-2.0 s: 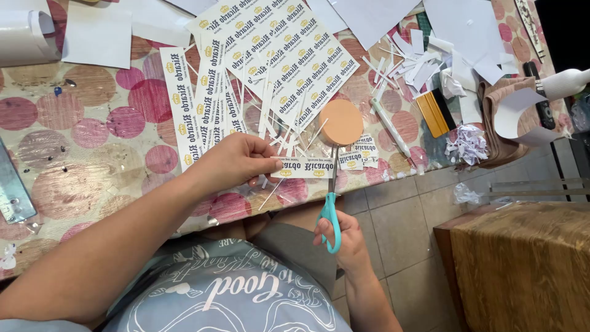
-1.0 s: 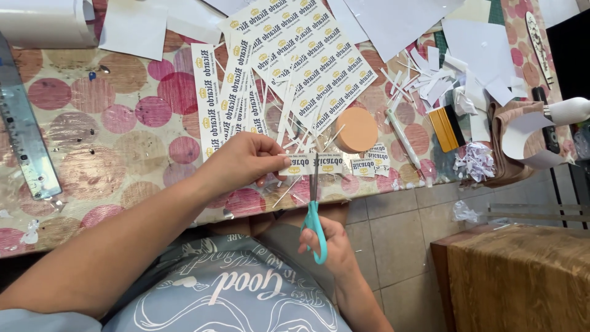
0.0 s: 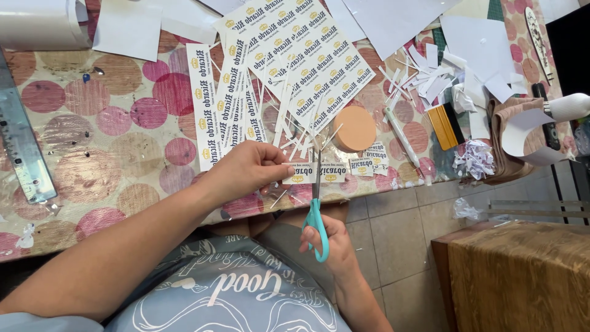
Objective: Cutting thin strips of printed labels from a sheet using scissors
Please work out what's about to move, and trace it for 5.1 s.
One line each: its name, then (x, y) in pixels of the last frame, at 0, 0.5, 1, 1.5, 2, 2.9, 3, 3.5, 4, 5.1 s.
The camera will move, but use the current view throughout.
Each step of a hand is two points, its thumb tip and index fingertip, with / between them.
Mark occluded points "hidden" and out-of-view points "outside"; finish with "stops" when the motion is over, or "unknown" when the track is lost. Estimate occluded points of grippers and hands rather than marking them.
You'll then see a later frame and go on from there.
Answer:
turquoise-handled scissors: (316, 205) (324, 204) (354, 197) (335, 205) (334, 205) (382, 190) (383, 186) (415, 165) (368, 164) (355, 180)
short Ricardo label strip: (313, 172) (324, 173) (352, 166) (331, 166) (325, 175) (324, 189) (326, 190) (373, 171) hidden hidden
left hand: (294, 170)/(286, 181) (308, 169)/(302, 180) (342, 169)/(339, 173) (315, 167)/(315, 171) (309, 176)/(311, 179) (308, 189)/(309, 192) (309, 187)/(310, 194) (266, 165)/(271, 170) (250, 169)/(256, 175) (209, 164)/(213, 122)
right hand: (304, 227)/(304, 241) (310, 227)/(312, 238) (339, 210)/(338, 224) (323, 221)/(318, 233) (321, 222)/(316, 236) (333, 195)/(346, 184) (338, 188)/(351, 179) (383, 171)/(398, 168) (349, 175)/(378, 167) (336, 195)/(354, 178)

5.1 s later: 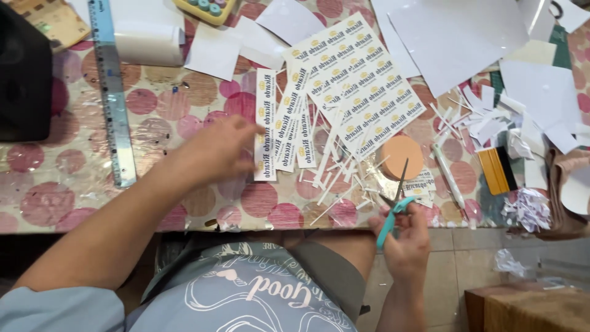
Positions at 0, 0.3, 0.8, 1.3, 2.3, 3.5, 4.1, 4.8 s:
turquoise-handled scissors: (395, 208) (350, 201) (346, 186) (388, 195) (331, 231) (333, 233) (337, 227) (342, 220)
long Ricardo label strip: (265, 124) (268, 122) (289, 163) (329, 138) (324, 125) (330, 139) (335, 154) (339, 168)
left hand: (259, 172)/(267, 136) (277, 174)/(271, 172) (295, 189)/(305, 194) (316, 169)/(332, 134) (315, 171)/(331, 123) (317, 184)/(336, 137) (321, 198)/(342, 151) (322, 210)/(345, 164)
right hand: (372, 221)/(393, 207) (327, 218)/(339, 197) (317, 214)/(333, 189) (367, 213)/(360, 204) (321, 259)/(314, 265) (314, 252)/(319, 265) (316, 244)/(317, 253) (319, 244)/(318, 240)

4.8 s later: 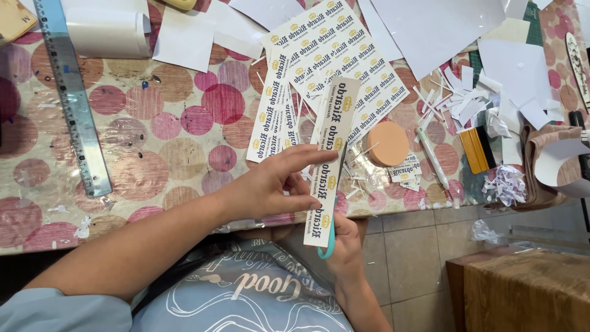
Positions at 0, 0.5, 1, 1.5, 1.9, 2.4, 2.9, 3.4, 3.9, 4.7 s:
turquoise-handled scissors: (333, 210) (330, 207) (327, 204) (329, 192) (327, 167) (330, 147) (333, 208) (331, 212) (330, 210) (400, 203)
long Ricardo label strip: (330, 162) (322, 173) (317, 187) (316, 185) (312, 171) (262, 153) (266, 172) (267, 180) (266, 179) (306, 168)
left hand: (314, 205)/(335, 157) (316, 198)/(333, 151) (309, 177)/(320, 135) (309, 178)/(317, 134) (307, 168)/(313, 120) (288, 123)/(292, 114) (312, 167)/(316, 155) (312, 177)/(317, 166) (311, 177)/(316, 166) (325, 211)/(345, 183)
right hand: (311, 236)/(310, 233) (310, 231)/(306, 228) (309, 224)/(308, 228) (310, 218)/(309, 212) (296, 194)/(292, 188) (308, 168)/(310, 181) (323, 234)/(321, 246) (319, 236)/(319, 248) (317, 235)/(317, 243) (352, 198)/(368, 190)

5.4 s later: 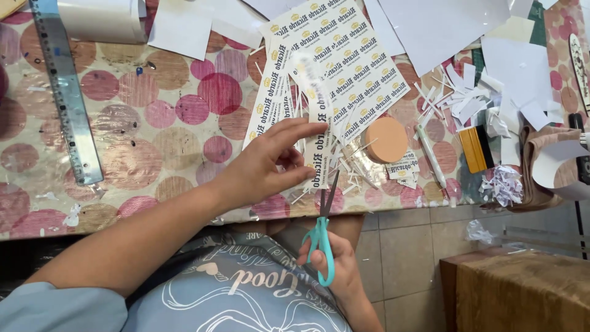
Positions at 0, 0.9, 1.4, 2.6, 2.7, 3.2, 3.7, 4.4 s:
turquoise-handled scissors: (323, 226) (325, 220) (326, 218) (332, 216) (331, 216) (333, 213) (334, 211) (337, 204)
long Ricardo label strip: (319, 120) (325, 124) (328, 126) (336, 146) (333, 144) (332, 167) (333, 178) (334, 191)
left hand: (310, 173)/(325, 129) (311, 182)/(328, 137) (315, 186)/(332, 142) (322, 211)/(340, 167) (324, 194)/(341, 153) (320, 181)/(336, 140) (321, 193)/(337, 150) (322, 203)/(338, 161)
right hand: (312, 255)/(303, 250) (312, 246)/(307, 253) (307, 241)/(309, 253) (309, 232)/(311, 245) (307, 235)/(310, 245) (311, 243)/(308, 241) (314, 236)/(316, 242) (314, 227)/(307, 211)

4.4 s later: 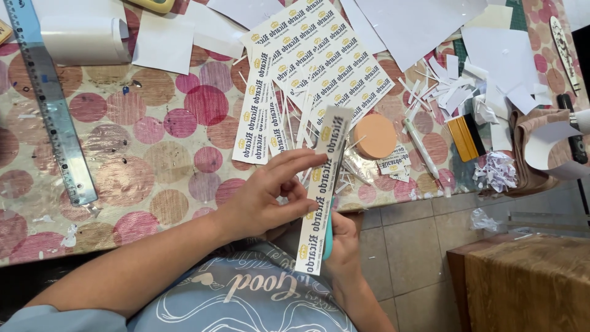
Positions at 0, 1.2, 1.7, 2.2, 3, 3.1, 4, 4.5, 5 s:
turquoise-handled scissors: (330, 203) (324, 174) (380, 166) (366, 185) (321, 209) (321, 210) (333, 203) (385, 181) (332, 222)
long Ricardo label strip: (322, 190) (309, 192) (279, 208) (288, 192) (259, 178) (262, 181) (254, 179) (269, 177) (301, 162)
left hand: (311, 203)/(323, 160) (302, 206)/(306, 158) (291, 198)/(306, 181) (313, 179)/(311, 181) (307, 170)/(305, 176) (307, 171)/(304, 178) (304, 170)/(304, 178) (294, 182)/(290, 183) (313, 163)/(310, 158)
right hand: (308, 227)/(301, 213) (298, 205)/(298, 202) (328, 176)/(355, 154) (340, 199)/(337, 192) (307, 235)/(305, 241) (308, 235)/(305, 241) (319, 228)/(311, 228) (333, 188)/(350, 173) (322, 250)/(313, 242)

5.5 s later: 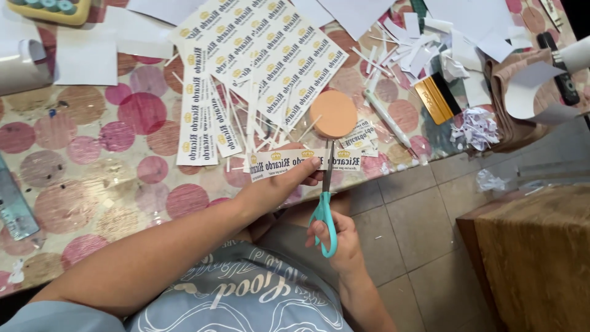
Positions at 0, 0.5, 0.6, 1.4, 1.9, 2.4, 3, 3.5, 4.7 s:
turquoise-handled scissors: (325, 199) (339, 195) (340, 194) (340, 188) (343, 195) (333, 193) (290, 188) (287, 200) (328, 207)
long Ricardo label strip: (302, 161) (326, 158) (327, 158) (321, 151) (312, 154) (292, 160) (226, 165) (214, 163) (324, 160)
left hand: (317, 159)/(324, 166) (343, 156)/(338, 163) (338, 160)/(333, 165) (326, 153)/(320, 153) (324, 155)/(318, 156) (313, 159)/(308, 161) (242, 160)/(243, 167) (227, 160)/(237, 161) (330, 161)/(326, 165)
right hand: (314, 222)/(312, 232) (326, 214)/(322, 229) (327, 212)/(324, 228) (329, 202)/(327, 218) (333, 210)/(327, 225) (324, 211)/(318, 226) (280, 212)/(284, 227) (280, 228)/(277, 232) (319, 232)/(312, 236)

